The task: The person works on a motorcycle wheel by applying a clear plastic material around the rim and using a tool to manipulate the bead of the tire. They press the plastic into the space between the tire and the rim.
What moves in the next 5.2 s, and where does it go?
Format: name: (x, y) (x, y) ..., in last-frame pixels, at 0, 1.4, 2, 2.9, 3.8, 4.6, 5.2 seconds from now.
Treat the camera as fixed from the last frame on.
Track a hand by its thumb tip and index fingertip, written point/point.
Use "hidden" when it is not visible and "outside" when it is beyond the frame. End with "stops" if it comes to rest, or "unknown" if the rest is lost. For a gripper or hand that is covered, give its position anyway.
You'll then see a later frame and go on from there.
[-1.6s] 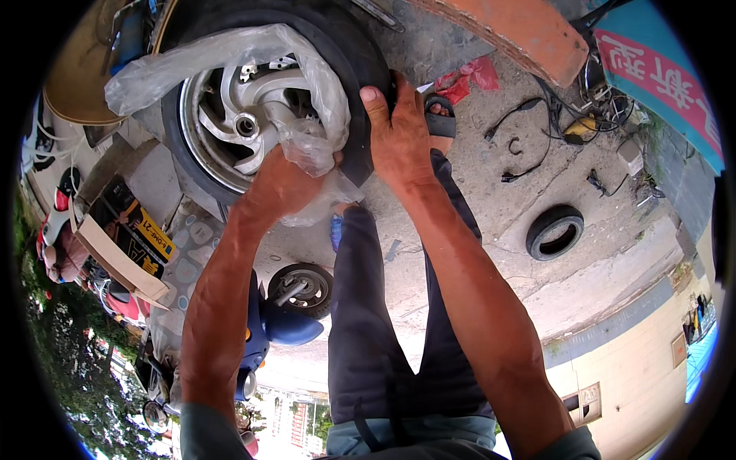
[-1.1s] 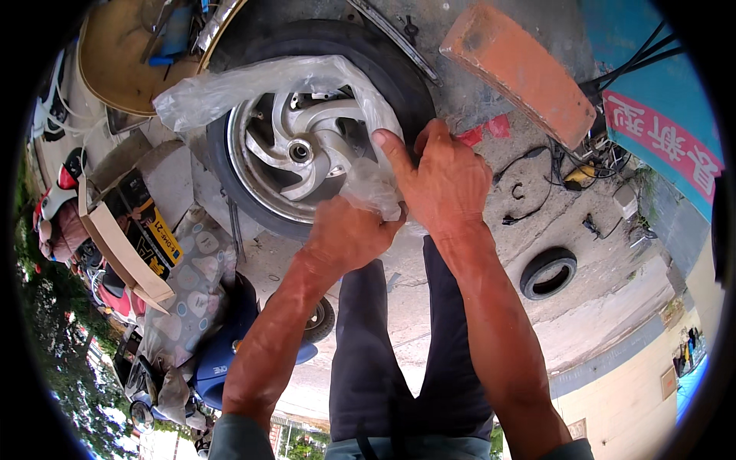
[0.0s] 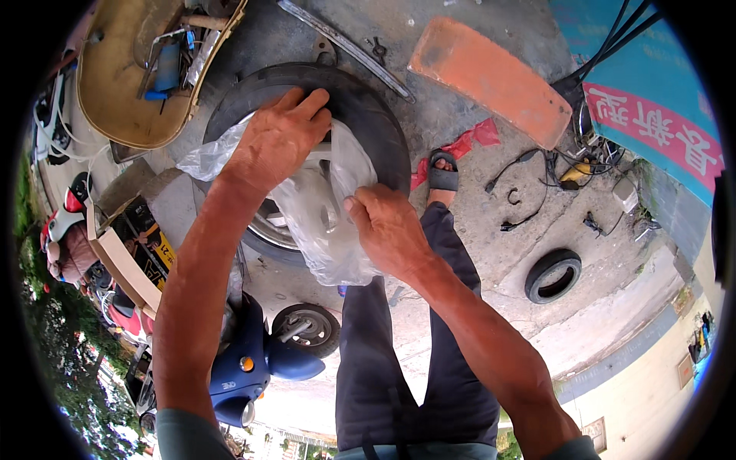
motorcycle wheel with black tire and silver rim: (307, 163) (309, 184) (310, 183) (310, 184) (306, 182) (306, 183) (311, 186)
clear plastic bag: (322, 201) (304, 189) (304, 193) (305, 191) (299, 193) (298, 204) (297, 204)
left hand: (311, 130)/(311, 122) (366, 171)/(361, 193) (361, 172)/(348, 173) (355, 184)/(346, 189) (340, 180)/(342, 191) (343, 194)/(340, 193) (347, 154)/(337, 154)
right hand: (343, 210)/(354, 215) (388, 110)/(394, 123) (389, 111)/(394, 121) (386, 112)/(391, 122) (387, 111)/(391, 122) (387, 112)/(390, 123) (370, 103)/(383, 114)

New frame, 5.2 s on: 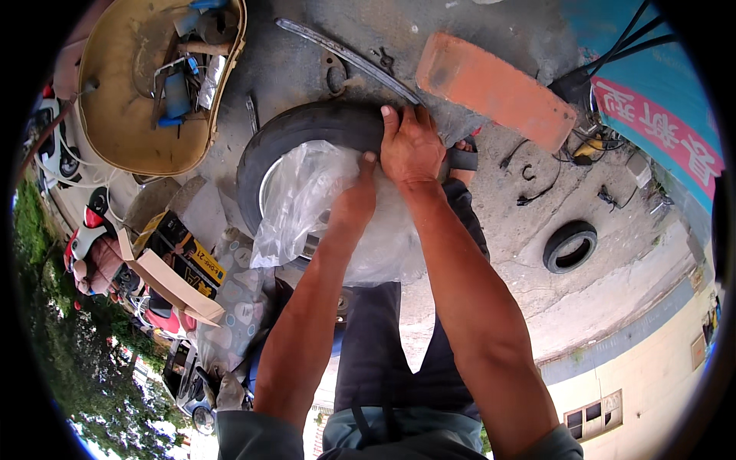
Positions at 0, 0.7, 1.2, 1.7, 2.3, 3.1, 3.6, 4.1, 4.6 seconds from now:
motorcycle wheel with black tire and silver rim: (339, 190) (340, 193) (335, 192) (338, 195) (336, 193) (333, 195) (331, 197) (325, 197) (324, 198)
clear plastic bag: (328, 207) (347, 218) (339, 216) (345, 225) (353, 221) (346, 225) (337, 221) (315, 216) (317, 218)
left hand: (370, 158)/(360, 154) (384, 181)/(368, 162) (356, 195)/(358, 196) (349, 166)/(374, 178) (333, 155)/(355, 163) (305, 160)/(321, 163) (322, 156)/(329, 164) (329, 169)/(340, 180) (315, 156)/(328, 170)
right hand: (387, 107)/(400, 114) (368, 97)/(381, 109) (372, 94)/(384, 107) (368, 95)/(381, 105) (370, 94)/(381, 105) (362, 94)/(378, 103) (303, 110)/(326, 110) (315, 108)/(333, 109) (314, 112)/(331, 114)

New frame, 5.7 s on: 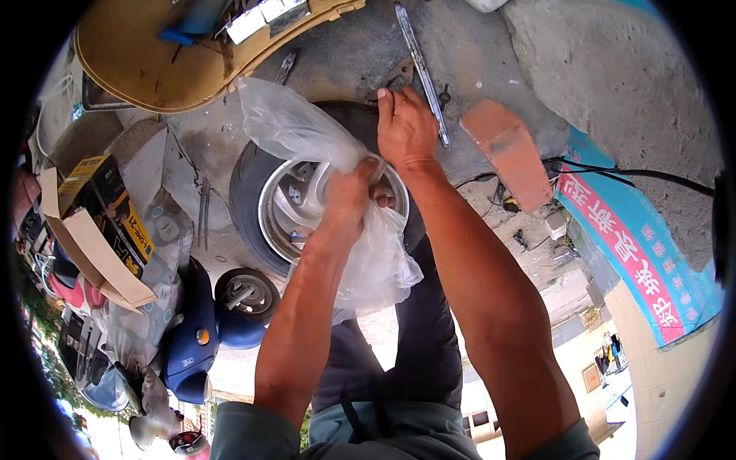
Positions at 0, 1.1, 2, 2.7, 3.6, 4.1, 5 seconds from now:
motorcycle wheel with black tire and silver rim: (328, 195) (328, 186) (319, 196) (325, 190) (338, 174) (338, 181) (346, 160)
clear plastic bag: (343, 198) (331, 201) (325, 196) (330, 224) (348, 201) (347, 211) (375, 222)
left hand: (373, 162)/(377, 168) (373, 174)/(375, 190) (366, 160)/(369, 174) (406, 215)/(405, 216) (363, 161)/(386, 185) (372, 162)/(380, 185) (371, 224)/(353, 211)
right hand: (382, 92)/(387, 105) (370, 100)/(379, 114) (366, 99)/(374, 110) (364, 93)/(374, 105) (423, 110)/(432, 122) (420, 106)/(423, 116) (411, 96)/(411, 101)

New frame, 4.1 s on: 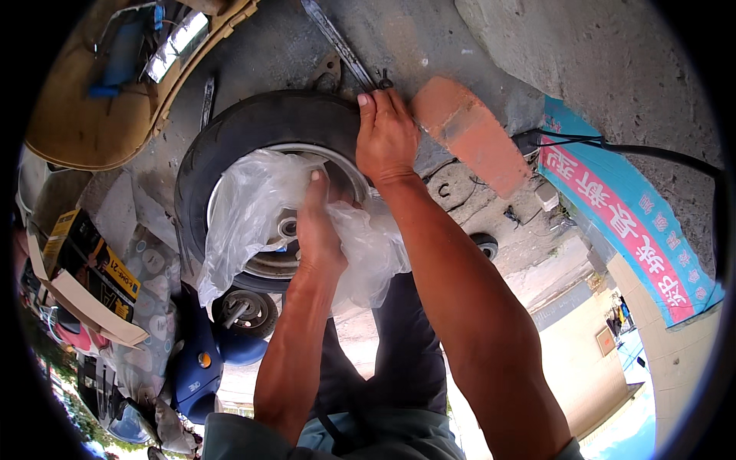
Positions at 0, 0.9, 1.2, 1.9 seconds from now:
motorcycle wheel with black tire and silver rim: (282, 193) (290, 167) (283, 184) (304, 195)
clear plastic bag: (297, 224) (312, 241) (297, 221) (290, 234)
left hand: (314, 165)/(328, 190) (310, 243)/(277, 238) (362, 232)/(374, 190) (355, 200)/(333, 191)
right hand: (361, 91)/(368, 101) (348, 82)/(352, 88) (342, 76)/(344, 79) (294, 81)/(306, 79)

